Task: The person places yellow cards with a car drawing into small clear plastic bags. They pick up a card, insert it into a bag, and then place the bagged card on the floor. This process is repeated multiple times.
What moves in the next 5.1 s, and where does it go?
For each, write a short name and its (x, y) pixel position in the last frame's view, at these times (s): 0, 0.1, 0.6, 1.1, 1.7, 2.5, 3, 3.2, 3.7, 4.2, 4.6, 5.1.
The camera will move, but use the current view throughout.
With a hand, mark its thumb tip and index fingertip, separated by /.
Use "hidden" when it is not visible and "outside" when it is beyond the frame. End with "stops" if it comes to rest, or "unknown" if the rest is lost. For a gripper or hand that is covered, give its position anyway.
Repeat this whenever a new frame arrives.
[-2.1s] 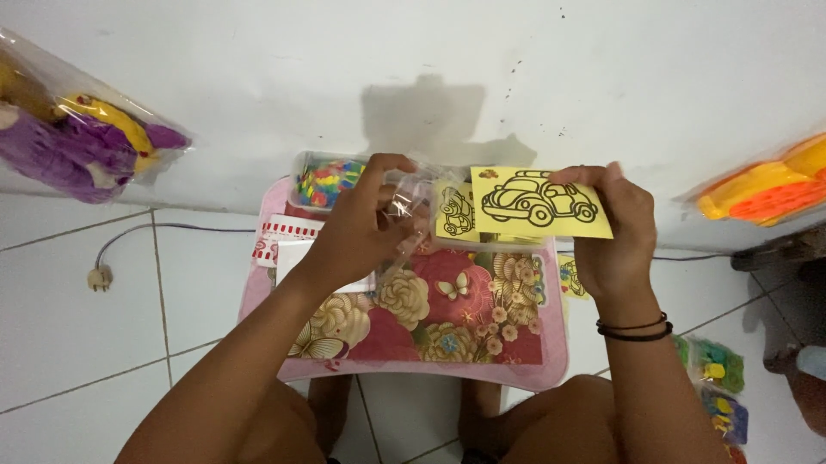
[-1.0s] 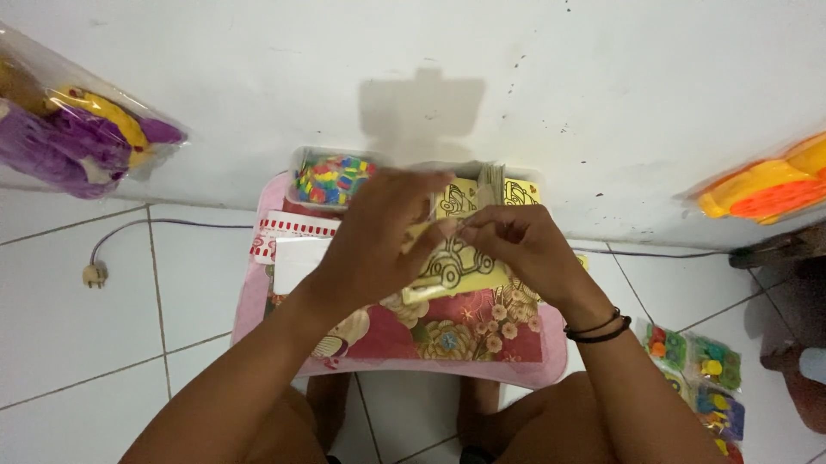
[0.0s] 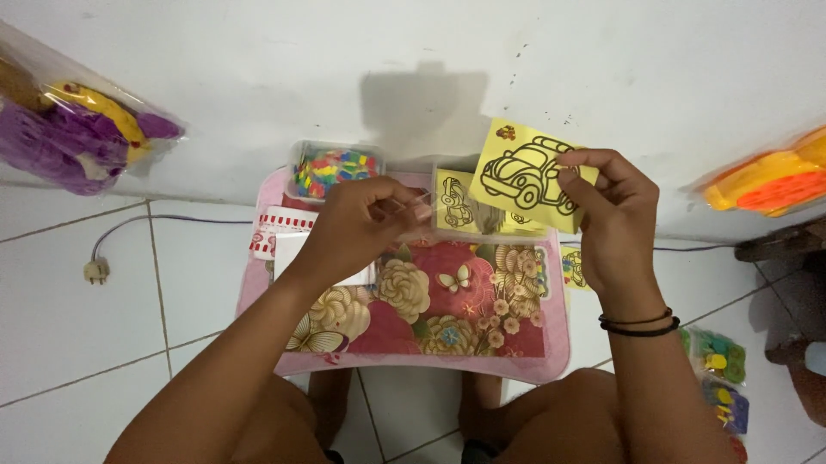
yellow card with car drawing: (532, 175) (529, 177) (529, 177) (515, 188) (509, 195) (506, 192) (509, 203) (504, 210) (507, 197) (499, 195) (504, 192) (503, 207)
small clear plastic bag: (416, 222) (415, 224) (413, 228) (427, 223) (410, 232) (423, 228) (415, 238) (424, 237) (423, 233) (426, 223) (428, 223) (419, 248)
left hand: (420, 213)/(426, 209) (420, 211)/(429, 209) (417, 210)/(430, 213) (419, 197)/(428, 203) (414, 183)/(414, 197) (424, 201)/(426, 210) (416, 192)/(422, 201) (418, 194)/(424, 206) (415, 199)/(420, 204) (424, 202)/(427, 210) (429, 207)/(446, 222) (423, 199)/(439, 215)
right hand: (567, 178)/(565, 161) (562, 180)/(561, 161) (559, 177)/(558, 163) (537, 184)/(536, 169) (533, 184)/(532, 171) (534, 187)/(530, 176) (537, 189)/(532, 179) (524, 194)/(520, 184) (540, 190)/(535, 180) (534, 191)/(531, 181) (534, 187)/(532, 178) (528, 197)/(525, 186)

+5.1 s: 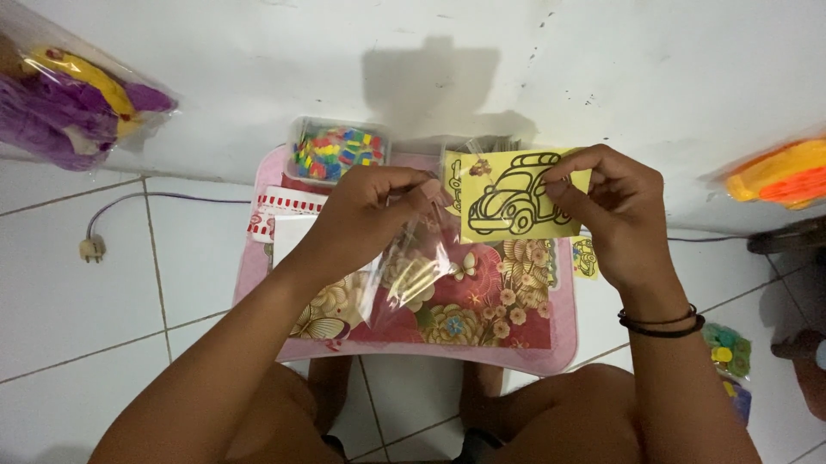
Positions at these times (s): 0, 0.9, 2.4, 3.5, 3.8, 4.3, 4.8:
yellow card with car drawing: (520, 196) (507, 216) (438, 255) (434, 255) (423, 246) (346, 195) (270, 183)
small clear plastic bag: (429, 238) (458, 231) (451, 254) (456, 249) (445, 239) (359, 178) (280, 164)
left hand: (435, 186)/(451, 203) (437, 206)/(450, 221) (445, 232)/(455, 227) (436, 234)/(440, 231) (422, 228)/(426, 225) (336, 186)/(333, 188) (251, 173)/(250, 174)
right hand: (548, 185)/(545, 173) (531, 199)/(522, 183) (466, 255)/(477, 243) (469, 248)/(488, 258) (475, 224)/(474, 230) (471, 192)/(468, 185) (404, 206)/(398, 184)

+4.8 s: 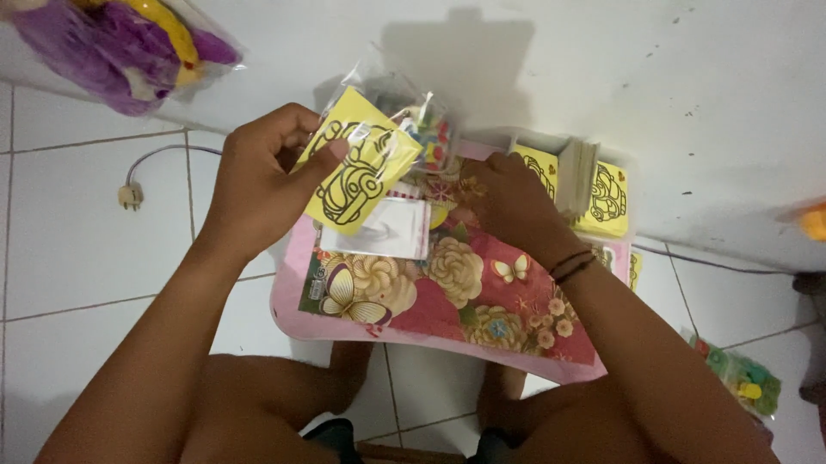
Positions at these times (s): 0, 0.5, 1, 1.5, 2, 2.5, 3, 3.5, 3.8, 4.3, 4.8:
yellow card with car drawing: (354, 161) (322, 167) (333, 182) (359, 187) (378, 192) (423, 229) (456, 238) (481, 242) (507, 253) (535, 253) (523, 255)
small clear plastic bag: (368, 142) (337, 145) (349, 160) (376, 170) (397, 178) (449, 218) (489, 232) (514, 236) (532, 246) (560, 250) (551, 249)
small bunch of colorful pieces: hidden hidden hidden hidden (459, 109) (515, 155) (587, 175) (603, 214) (567, 238) (566, 244) (551, 236)
left hand: (337, 148)/(335, 149) (302, 154)/(305, 155) (320, 169)/(322, 169) (344, 170)/(348, 169) (364, 174)/(368, 168) (412, 223)/(424, 209) (455, 219)/(467, 212) (479, 219)/(487, 216) (511, 224)/(513, 228) (543, 232)/(540, 237) (530, 229)/(525, 234)
right hand: (467, 200)/(464, 176) (425, 149)/(427, 146) (434, 147)/(436, 137) (447, 128)/(450, 126) (461, 103)/(469, 111) (528, 150)/(538, 121) (605, 175)/(614, 145) (622, 214)/(636, 183) (596, 235)/(600, 223) (586, 241)/(585, 234) (578, 218)/(580, 224)

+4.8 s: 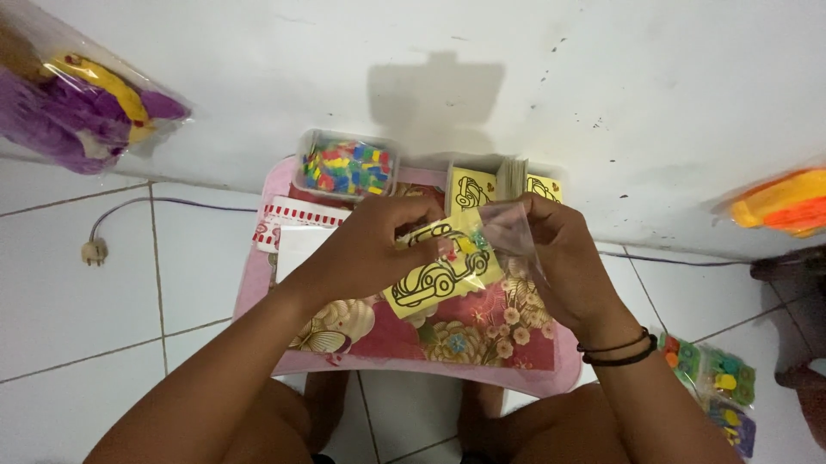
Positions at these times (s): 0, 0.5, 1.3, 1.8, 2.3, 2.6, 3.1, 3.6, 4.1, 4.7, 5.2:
yellow card with car drawing: (440, 264) (425, 268) (420, 276) (437, 276) (435, 282) (434, 281) (438, 282) (437, 288) (433, 287) (368, 217) (331, 212)
small clear plastic bag: (465, 256) (450, 260) (452, 266) (466, 270) (465, 275) (463, 273) (465, 275) (463, 278) (459, 276) (391, 199) (352, 191)
small bunch of colorful pieces: (465, 245) (460, 241) (456, 245) (451, 251) (439, 261) (437, 260) (435, 257) (426, 260) (420, 261) (355, 207) (315, 206)
left hand: (441, 240)/(441, 245) (424, 239)/(427, 245) (426, 248)/(425, 253) (447, 268)/(450, 259) (432, 269)/(450, 229) (432, 265)/(452, 245) (436, 265)/(457, 247) (439, 269)/(442, 240) (430, 274)/(443, 231) (345, 222)/(351, 196) (304, 216)/(314, 197)
right hand: (485, 225)/(490, 230) (475, 244)/(485, 198) (463, 257)/(453, 193) (456, 251)/(442, 198) (457, 266)/(442, 232) (461, 255)/(446, 235) (451, 254)/(456, 246) (438, 264)/(445, 249) (436, 263)/(453, 256) (484, 178)/(481, 192) (446, 229)/(440, 217)

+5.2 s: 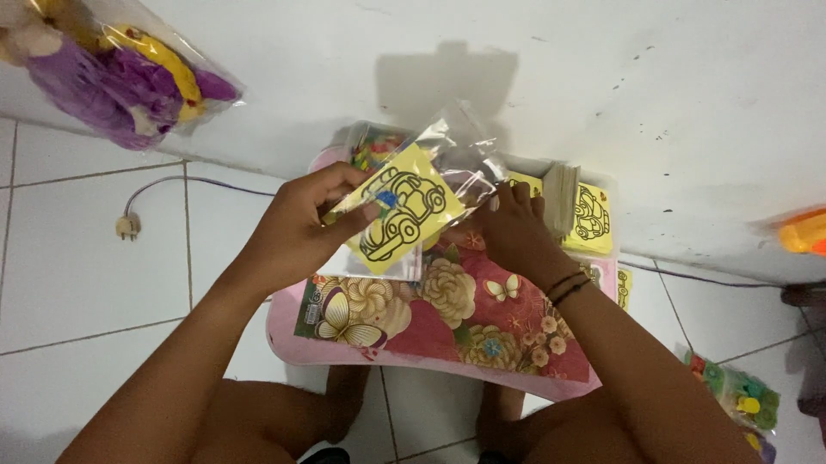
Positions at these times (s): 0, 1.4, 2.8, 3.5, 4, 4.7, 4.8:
yellow card with car drawing: (399, 209) (411, 231) (493, 269) (489, 274) (478, 271) (482, 273) (485, 274)
small clear plastic bag: (422, 188) (441, 220) (524, 262) (518, 268) (504, 268) stops
small bunch of colorful pieces: (383, 201) (398, 221) (483, 253) (482, 260) stops
left hand: (372, 210)/(381, 192) (380, 224)/(402, 208) (472, 253)/(487, 241) (470, 255)/(482, 242) (463, 254)/(480, 236) (462, 256)/(484, 235) (462, 256)/(486, 231)
right hand: (490, 231)/(485, 218) (559, 164)/(555, 167) (562, 262)/(551, 246) (550, 277)/(537, 248) (518, 274)/(524, 272) (508, 278)/(525, 272) (494, 276)/(521, 271)

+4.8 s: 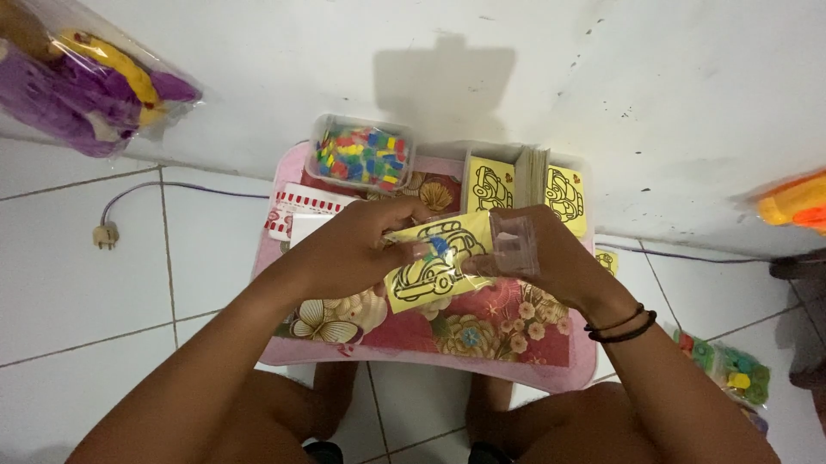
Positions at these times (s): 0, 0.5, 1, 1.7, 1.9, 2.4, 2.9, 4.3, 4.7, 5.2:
yellow card with car drawing: (439, 262) (439, 259) (439, 225) (460, 228) (463, 256) (463, 249) (456, 237) (473, 216) (463, 237) (482, 251)
small clear plastic bag: (462, 256) (464, 254) (466, 211) (484, 203) (472, 227) (475, 222) (464, 209) (473, 212) (465, 236) (484, 250)
small bunch of colorful pieces: (432, 247) (421, 251) (418, 227) (449, 246) (457, 271) (456, 266) (451, 250) hidden (456, 249) (476, 268)
left hand: (414, 244)/(442, 219) (423, 274)/(439, 221) (423, 245)/(428, 201) (456, 263)/(463, 218) (463, 251)/(461, 200) (427, 198)/(429, 188) (418, 186)/(434, 176) (436, 200)/(442, 195) (425, 191)/(432, 182) (442, 206)/(457, 197)
right hand: (446, 263)/(475, 256) (465, 265)/(495, 263) (579, 160)/(546, 170) (518, 190)/(500, 196) (511, 203)/(494, 205) (522, 201)/(499, 204) (533, 189)/(570, 120) (514, 209)/(511, 198) (539, 193)/(521, 191) (539, 202)/(533, 212)

